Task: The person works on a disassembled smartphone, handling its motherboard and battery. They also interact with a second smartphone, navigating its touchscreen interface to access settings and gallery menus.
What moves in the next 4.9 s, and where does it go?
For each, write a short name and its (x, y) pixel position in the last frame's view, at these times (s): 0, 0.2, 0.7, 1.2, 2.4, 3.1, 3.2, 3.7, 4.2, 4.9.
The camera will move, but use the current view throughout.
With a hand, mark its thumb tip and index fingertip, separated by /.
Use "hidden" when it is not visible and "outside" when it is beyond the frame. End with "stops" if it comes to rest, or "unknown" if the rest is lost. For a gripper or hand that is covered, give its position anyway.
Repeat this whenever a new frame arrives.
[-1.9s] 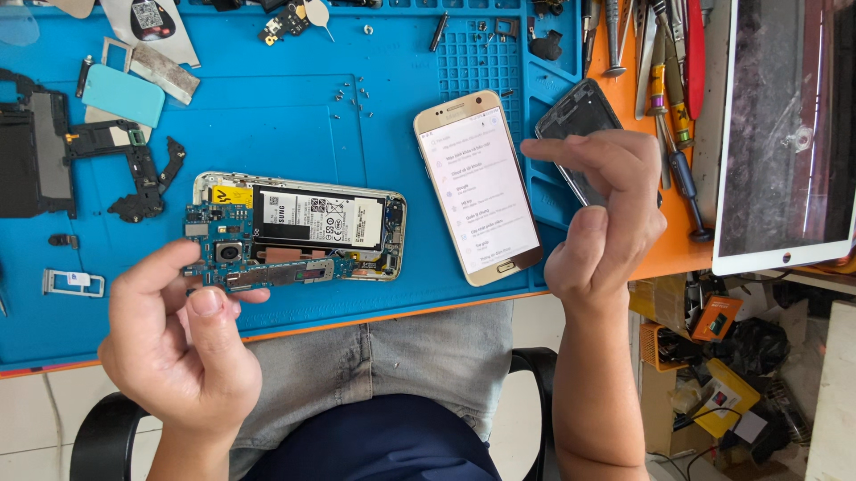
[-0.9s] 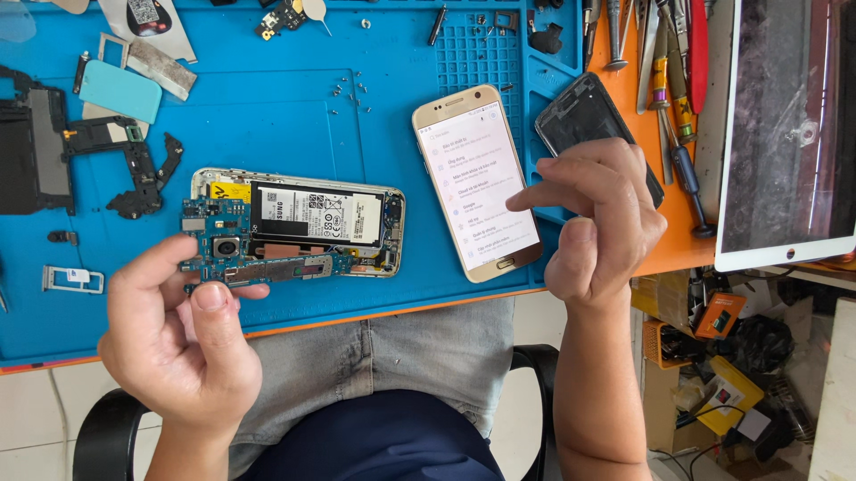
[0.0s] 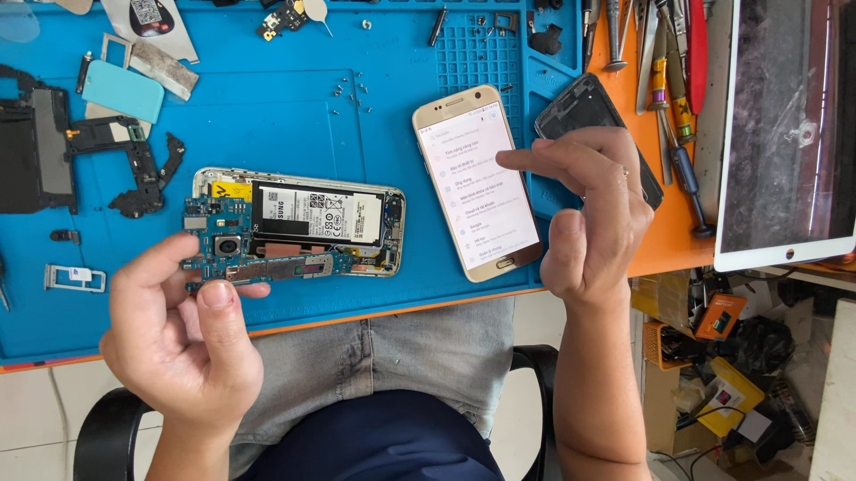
left hand: (217, 285)/(192, 244) (216, 283)/(191, 243) (219, 282)/(193, 244) (218, 283)/(193, 243) (219, 282)/(193, 244) (219, 280)/(193, 242) (219, 282)/(194, 241) (226, 291)/(201, 243) (235, 293)/(205, 244) (235, 289)/(197, 242)
right hand: (569, 212)/(536, 149) (560, 206)/(539, 144) (559, 213)/(541, 144) (565, 210)/(556, 138) (570, 207)/(565, 136) (577, 203)/(565, 131) (577, 205)/(568, 132) (598, 199)/(568, 138) (590, 208)/(572, 144) (578, 205)/(553, 143)

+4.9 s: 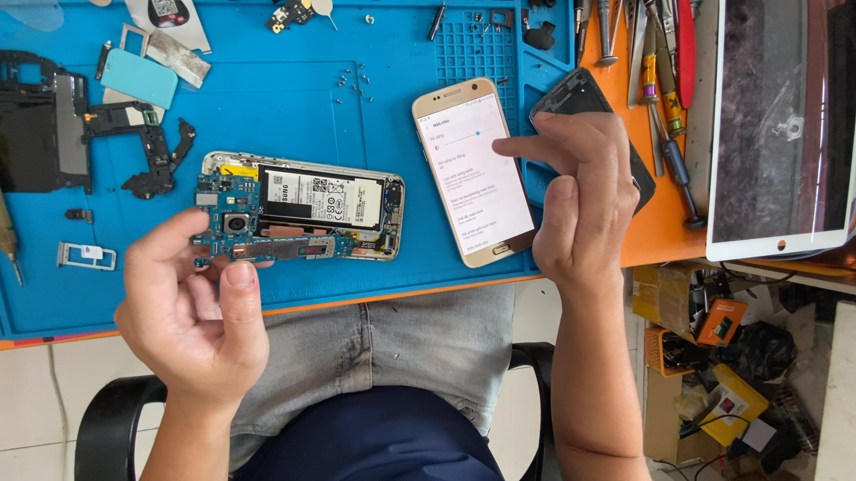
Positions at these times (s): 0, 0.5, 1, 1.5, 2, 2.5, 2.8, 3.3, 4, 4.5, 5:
right hand: (564, 179)/(542, 125) (573, 179)/(563, 122) (573, 184)/(558, 131) (558, 179)/(532, 135) (551, 176)/(527, 127) (550, 182)/(526, 133) (555, 187)/(538, 134) (550, 181)/(534, 128) (545, 181)/(528, 131) (550, 179)/(524, 133) (553, 181)/(526, 136)

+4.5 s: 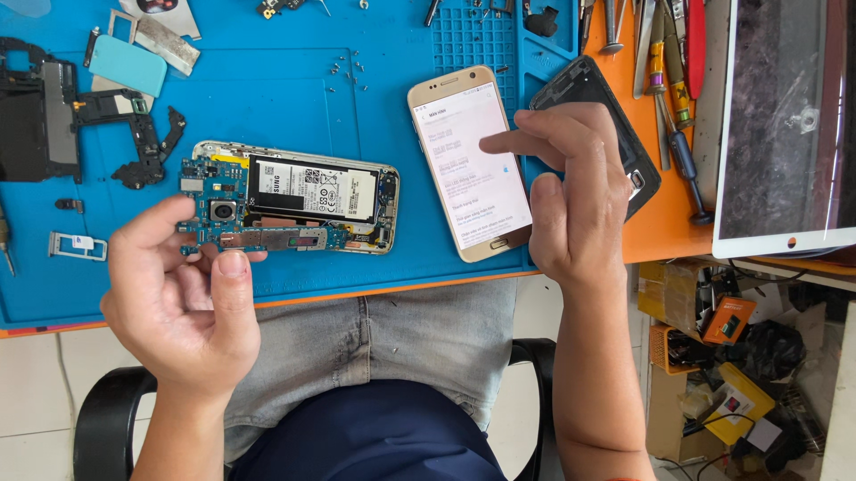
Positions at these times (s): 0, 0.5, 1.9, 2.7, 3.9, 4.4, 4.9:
right hand: (546, 172)/(521, 123) (549, 173)/(523, 127) (546, 172)/(519, 124) (570, 222)/(525, 189) (567, 242)/(509, 212) (603, 227)/(537, 199) (551, 234)/(488, 214)

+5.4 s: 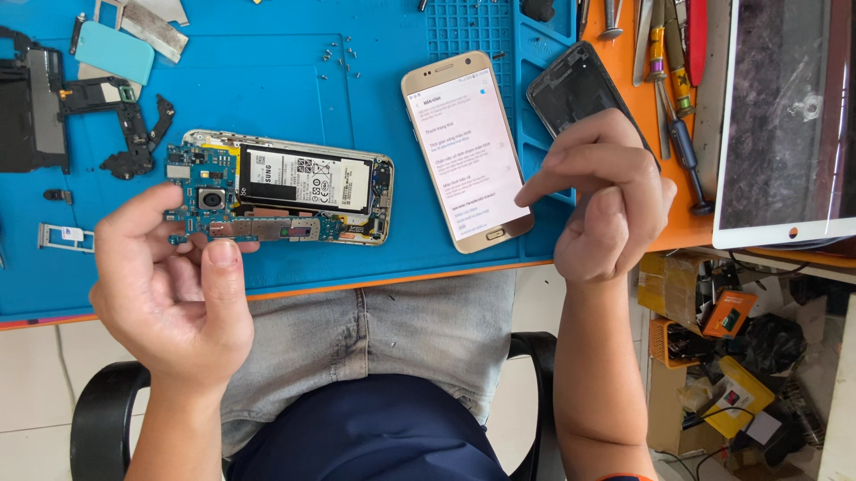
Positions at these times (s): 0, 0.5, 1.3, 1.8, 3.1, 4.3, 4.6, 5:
left hand: (221, 242)/(173, 197) (222, 243)/(175, 199) (222, 243)/(173, 199) (221, 242)/(175, 198) (222, 239)/(176, 195) (211, 227)/(162, 172) (204, 252)/(111, 190) (270, 364)/(294, 364)
right hand: (608, 186)/(559, 167) (595, 155)/(569, 151) (577, 151)/(598, 134) (571, 139)/(594, 118) (516, 167)/(496, 101) (545, 159)/(517, 115) (551, 159)/(517, 119) (542, 160)/(508, 110)

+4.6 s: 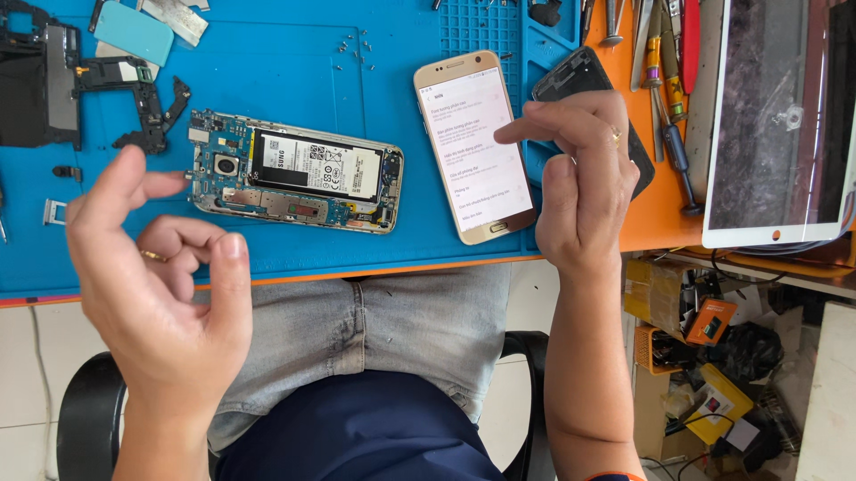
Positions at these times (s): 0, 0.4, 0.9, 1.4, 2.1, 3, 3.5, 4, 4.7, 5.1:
left hand: (223, 230)/(137, 164) (271, 353)/(295, 354) (273, 396)/(250, 428) (242, 332)/(232, 329) (199, 218)/(174, 146) (197, 209)/(168, 142) (195, 201)/(164, 141) (194, 193)/(171, 142) (125, 207)/(149, 173) (120, 212)/(145, 181)
right hand: (563, 150)/(530, 113) (555, 151)/(522, 105) (559, 150)/(525, 107) (560, 155)/(521, 113) (565, 170)/(522, 149) (609, 185)/(565, 158) (618, 178)/(582, 150) (619, 171)/(583, 147) (584, 128)/(612, 118) (584, 127)/(620, 114)

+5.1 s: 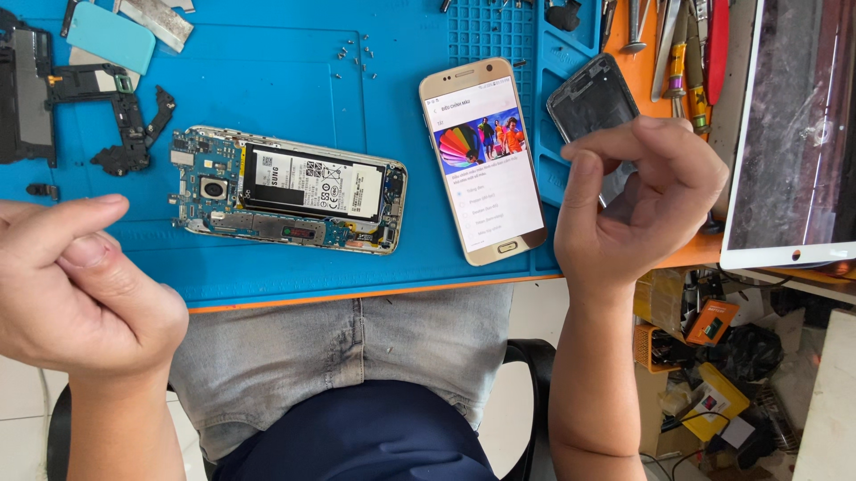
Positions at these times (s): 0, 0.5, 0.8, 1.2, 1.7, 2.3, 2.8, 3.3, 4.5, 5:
right hand: (597, 146)/(639, 137) (603, 172)/(598, 147) (624, 161)/(610, 138) (600, 172)/(594, 149) (570, 162)/(552, 118) (590, 173)/(577, 121) (558, 175)/(557, 102) (575, 175)/(578, 104) (618, 194)/(586, 150) (620, 190)/(598, 147)

